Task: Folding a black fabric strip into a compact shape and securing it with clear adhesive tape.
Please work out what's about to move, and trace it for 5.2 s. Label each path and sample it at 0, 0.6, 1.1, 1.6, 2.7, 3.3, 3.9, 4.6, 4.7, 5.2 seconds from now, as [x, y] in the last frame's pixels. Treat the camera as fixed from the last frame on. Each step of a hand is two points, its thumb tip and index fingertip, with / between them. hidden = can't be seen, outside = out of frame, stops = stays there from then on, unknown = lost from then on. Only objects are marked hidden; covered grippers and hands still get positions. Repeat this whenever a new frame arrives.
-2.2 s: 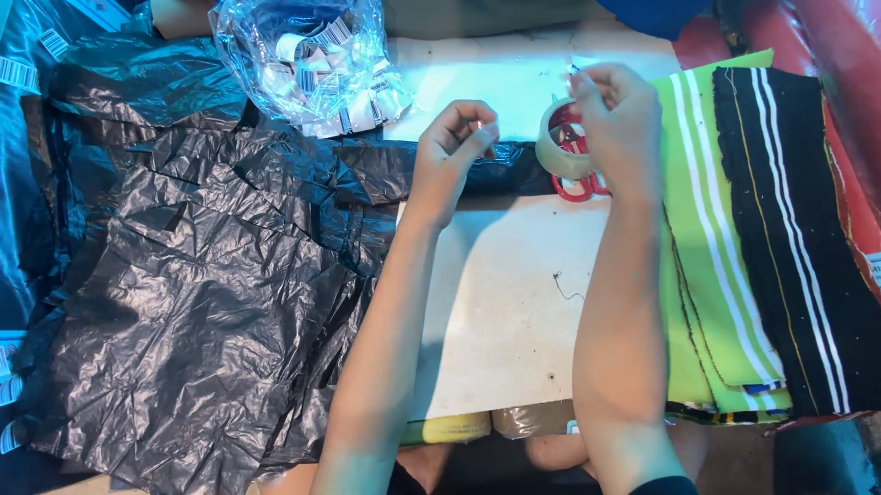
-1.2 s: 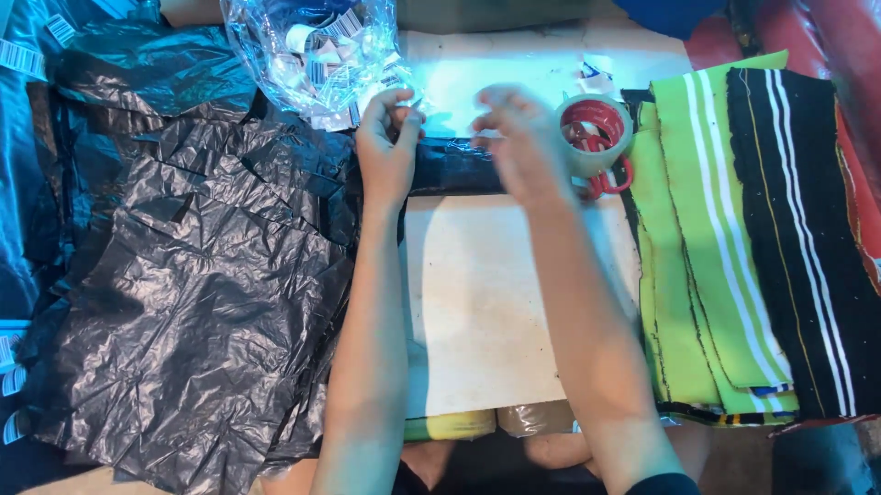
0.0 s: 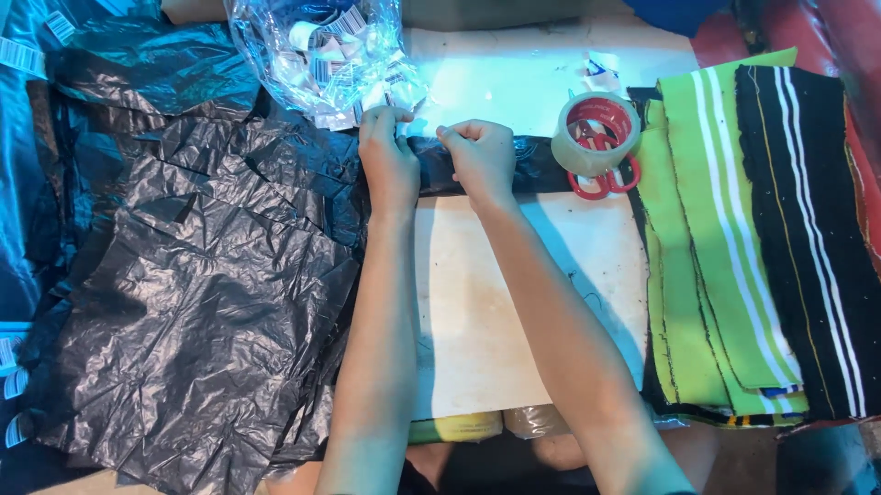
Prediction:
black plastic-wrapped packet: [461, 165] [455, 169] [458, 168] [456, 169] [453, 173] [453, 167] [453, 166] [470, 186] [472, 171] [490, 105]
left hand: [398, 137]/[409, 116] [390, 126]/[395, 107] [390, 142]/[406, 113] [400, 140]/[421, 138] [427, 142]/[424, 140] [416, 131]/[420, 133] [403, 133]/[411, 125] [436, 180]/[436, 166] [420, 171]/[422, 153] [470, 147]/[450, 101]
right hand: [446, 128]/[439, 137] [447, 137]/[438, 148] [449, 129]/[445, 139] [445, 136]/[440, 145] [447, 134]/[461, 152] [459, 132]/[472, 126] [467, 130]/[470, 126] [588, 109]/[588, 103] [614, 104]/[618, 100] [530, 101]/[519, 96]

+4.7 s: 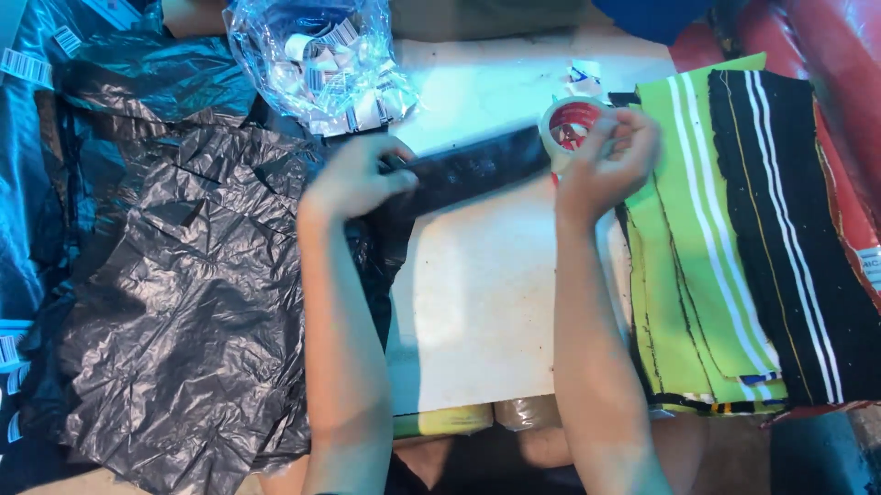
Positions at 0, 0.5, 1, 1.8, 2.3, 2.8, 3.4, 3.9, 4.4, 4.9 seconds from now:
black plastic-wrapped packet: [452, 179] [453, 109] [417, 104] [462, 120] [475, 130] [470, 146] [500, 185] [469, 156] [471, 161] [478, 199]
clear tape roll with red core: [574, 132] [556, 124] [537, 129] [455, 49] stops
left hand: [410, 179]/[414, 161] [460, 156]/[442, 109] [435, 125]/[418, 114] [476, 128]/[455, 111] [417, 140]/[409, 98] [420, 159]/[432, 113] [434, 126]/[454, 115] [464, 148]/[454, 129] [460, 144]/[453, 121] [439, 129]/[396, 89]
right hand: [610, 116]/[614, 112] [522, 111]/[512, 106] [567, 108]/[563, 122] [534, 109]/[517, 90] [532, 143]/[528, 121] [509, 159]/[514, 107] [534, 125]/[549, 117] [485, 151]/[494, 122] [533, 118]/[500, 117] [498, 135]/[500, 143]

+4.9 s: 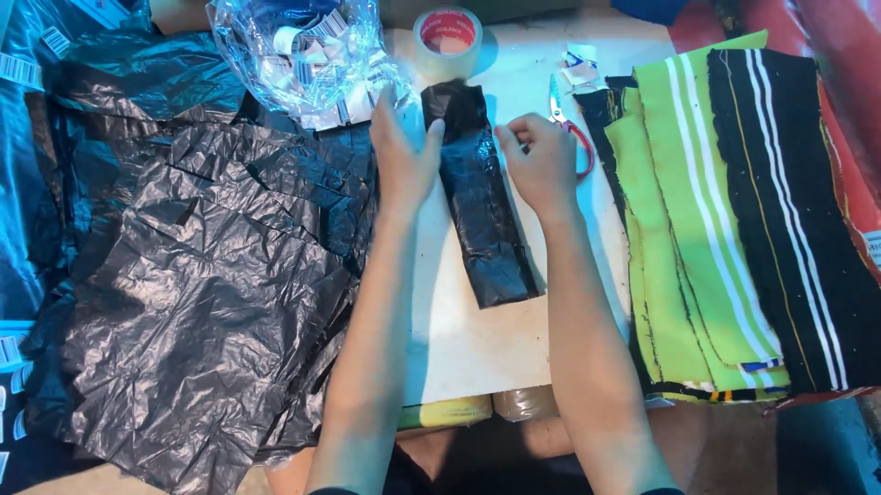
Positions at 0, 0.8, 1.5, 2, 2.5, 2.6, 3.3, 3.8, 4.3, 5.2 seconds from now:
black plastic-wrapped packet: [479, 195] [476, 209] [476, 214] stops
left hand: [437, 124]/[392, 84] [460, 145]/[456, 145] [436, 141]/[429, 126] [457, 138]/[456, 143] [465, 139]/[465, 137] [463, 137]/[463, 132] [468, 148]/[464, 141] [467, 145]/[464, 143] [466, 135]/[469, 136] [478, 149]/[480, 151]
right hand: [499, 128]/[502, 136] [490, 130]/[490, 125] [482, 138]/[487, 143] [482, 138]/[487, 139] [489, 135]/[489, 136] [491, 134]/[491, 136] [522, 132]/[552, 114] [518, 121]/[522, 111] [488, 139]/[495, 126] [487, 141]/[488, 130]

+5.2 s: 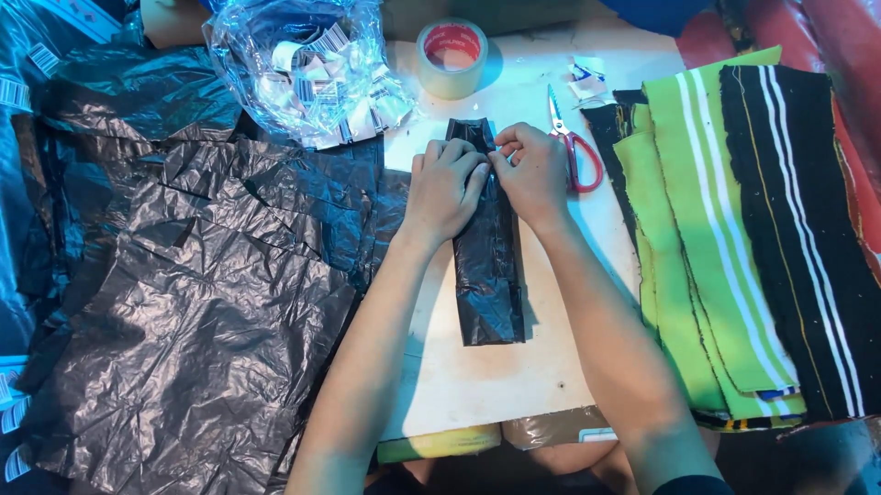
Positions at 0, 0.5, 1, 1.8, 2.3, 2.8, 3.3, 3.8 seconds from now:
left hand: [485, 163]/[486, 164] [485, 161]/[487, 163] [475, 160]/[477, 145] [470, 144]/[458, 119] [446, 138]/[438, 126] [450, 156]/[438, 147] [456, 132]/[446, 130] [465, 143]/[462, 126]
right hand: [492, 154]/[494, 143] [504, 137]/[494, 135] [504, 138]/[490, 140] [499, 143]/[493, 139] [489, 156]/[477, 152] stops

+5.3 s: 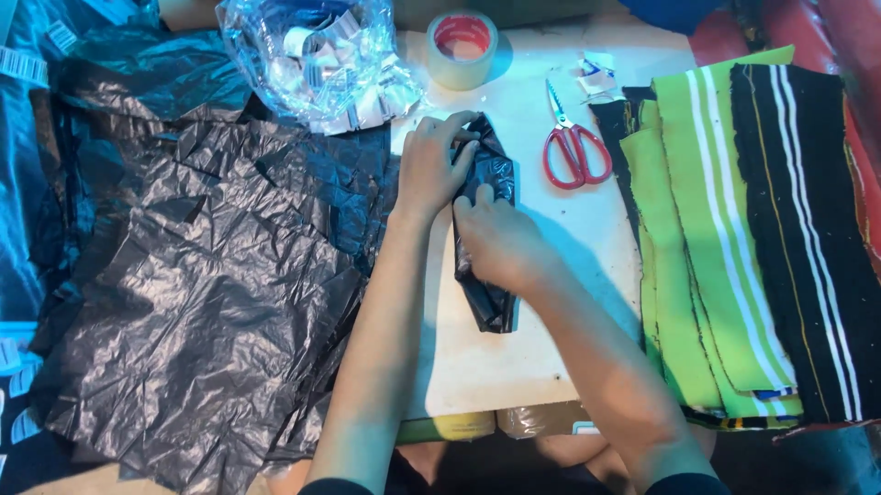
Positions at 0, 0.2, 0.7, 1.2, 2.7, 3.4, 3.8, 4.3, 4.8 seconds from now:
left hand: [473, 142]/[474, 116] [473, 144]/[474, 118] [473, 143]/[472, 119] [481, 136]/[480, 125] [477, 138]/[463, 102] [470, 145]/[478, 143] [462, 151]/[464, 131] [448, 136]/[455, 126] [466, 129]/[465, 107]
right hand: [479, 256]/[465, 223] [482, 267]/[458, 225] [472, 250]/[466, 229] [470, 254]/[465, 226] [484, 118]/[489, 109] [486, 117]/[492, 102] [481, 137]/[486, 118] [481, 161]/[472, 149] [483, 131]/[492, 103]

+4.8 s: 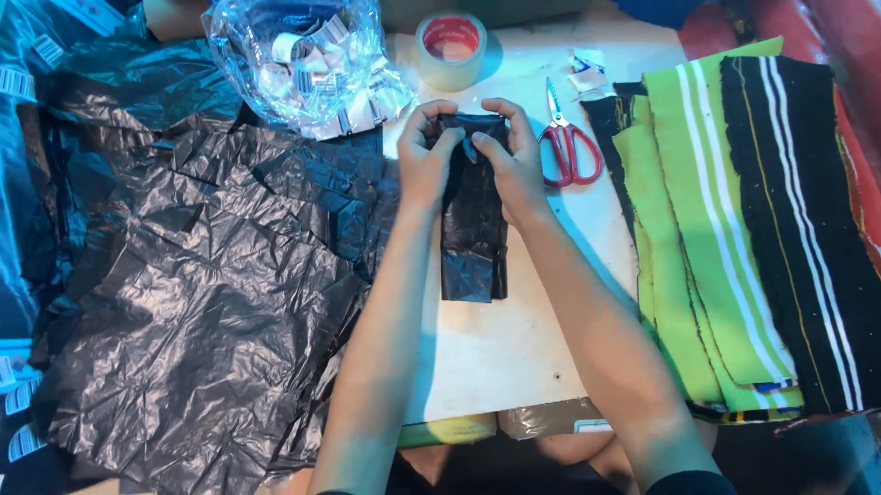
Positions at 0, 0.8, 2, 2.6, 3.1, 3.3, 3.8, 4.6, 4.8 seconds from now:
black plastic-wrapped packet: [474, 206] [480, 208] [488, 191] [459, 147] [456, 147] [454, 145] [485, 195] [488, 178] [466, 177]
left hand: [458, 130]/[456, 108] [457, 128]/[463, 104] [479, 129]/[482, 98] [422, 111]/[408, 90] [422, 114]/[401, 88] [421, 112]/[398, 86] [483, 145]/[477, 104] [493, 128]/[491, 133] [502, 133]/[474, 139]
right hand: [474, 131]/[481, 103] [509, 121]/[496, 113] [501, 113]/[511, 90] [458, 169]/[469, 131] [463, 184]/[466, 122] [457, 183]/[463, 114] [488, 117]/[486, 129] [528, 85]/[509, 121] [517, 91]/[494, 118]

